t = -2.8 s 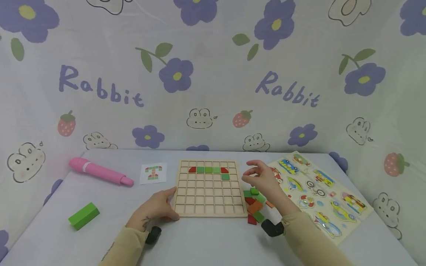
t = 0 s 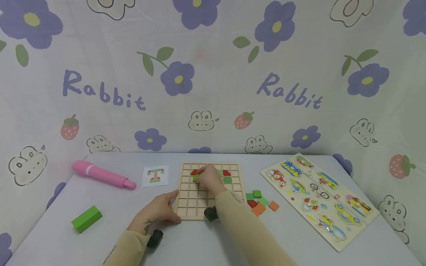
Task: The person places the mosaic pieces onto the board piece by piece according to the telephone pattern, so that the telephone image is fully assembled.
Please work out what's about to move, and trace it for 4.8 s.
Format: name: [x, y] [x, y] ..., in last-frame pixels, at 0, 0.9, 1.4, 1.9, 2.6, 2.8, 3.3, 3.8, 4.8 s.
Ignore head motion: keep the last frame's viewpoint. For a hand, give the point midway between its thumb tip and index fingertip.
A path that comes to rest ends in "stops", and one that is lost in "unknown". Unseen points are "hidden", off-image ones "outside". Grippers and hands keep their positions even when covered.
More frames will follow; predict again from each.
orange square tile: [274, 205] [274, 205] [274, 205] [274, 205] [273, 205] [273, 206] [248, 184] [213, 174] [210, 179]
right hand: [202, 173] [203, 163] [239, 172] [269, 195] [273, 202] [273, 202] [250, 181] [218, 171] [216, 172]

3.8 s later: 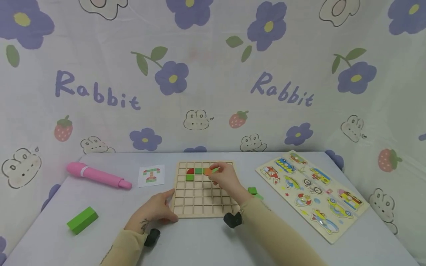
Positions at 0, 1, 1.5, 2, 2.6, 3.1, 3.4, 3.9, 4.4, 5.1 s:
orange square tile: [256, 204] [256, 204] [256, 204] [256, 204] [256, 204] [256, 204] [258, 203] [245, 173] [214, 176] [207, 184]
right hand: [213, 169] [212, 171] [212, 164] [240, 173] [258, 201] [258, 202] [259, 198] [247, 173] [220, 172] [213, 179]

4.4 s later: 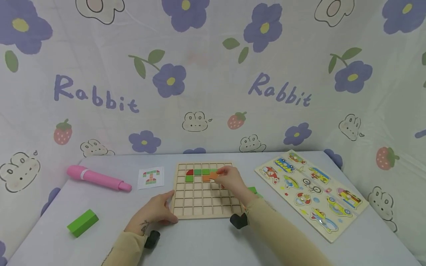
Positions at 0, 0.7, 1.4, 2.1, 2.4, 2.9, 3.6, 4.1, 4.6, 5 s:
orange square tile: [213, 177] [207, 185] stops
orange square tile: [250, 209] [250, 209] [250, 209] [250, 209] [250, 209] [250, 208] [251, 207] [239, 189] [212, 186] [208, 191]
right hand: [219, 173] [212, 180] [214, 174] [245, 181] [251, 197] [252, 202] [253, 203] [241, 186] [218, 182] [213, 185]

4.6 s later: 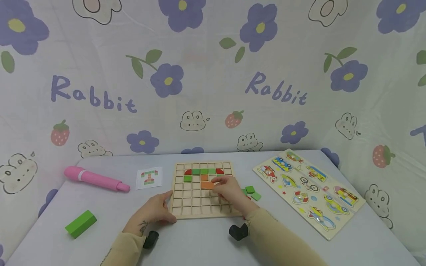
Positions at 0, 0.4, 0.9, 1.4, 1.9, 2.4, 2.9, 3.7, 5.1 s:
red quarter-circle tile: [247, 217] [247, 217] [247, 217] [247, 217] [247, 217] [247, 215] [244, 198] [217, 187] [213, 192]
right hand: [216, 181] [211, 184] [210, 186] [222, 175] [246, 196] [246, 210] [242, 196] [217, 185] [232, 175]

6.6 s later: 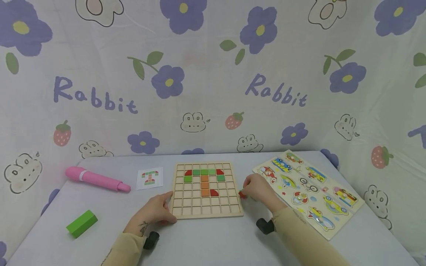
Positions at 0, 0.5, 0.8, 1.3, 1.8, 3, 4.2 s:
red quarter-circle tile: [242, 194] [205, 183] [197, 191] stops
light green square tile: [256, 196] [256, 196] [256, 196] [256, 196] [256, 196] [255, 195] [220, 193]
right hand: [244, 186] [212, 177] [203, 182] [202, 186] [206, 176] [256, 192] [222, 190]

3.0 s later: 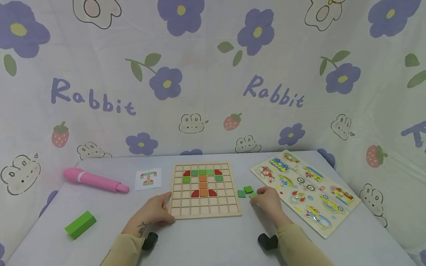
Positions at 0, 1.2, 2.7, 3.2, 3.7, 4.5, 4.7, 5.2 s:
light green square tile: [253, 195] [218, 193] [213, 201] stops
green square tile: [248, 190] [248, 190] [248, 189] [248, 190] [229, 178] [205, 198] stops
right hand: [254, 192] [221, 190] [248, 183] [249, 185] [231, 174] [209, 193] [209, 195] [219, 182]

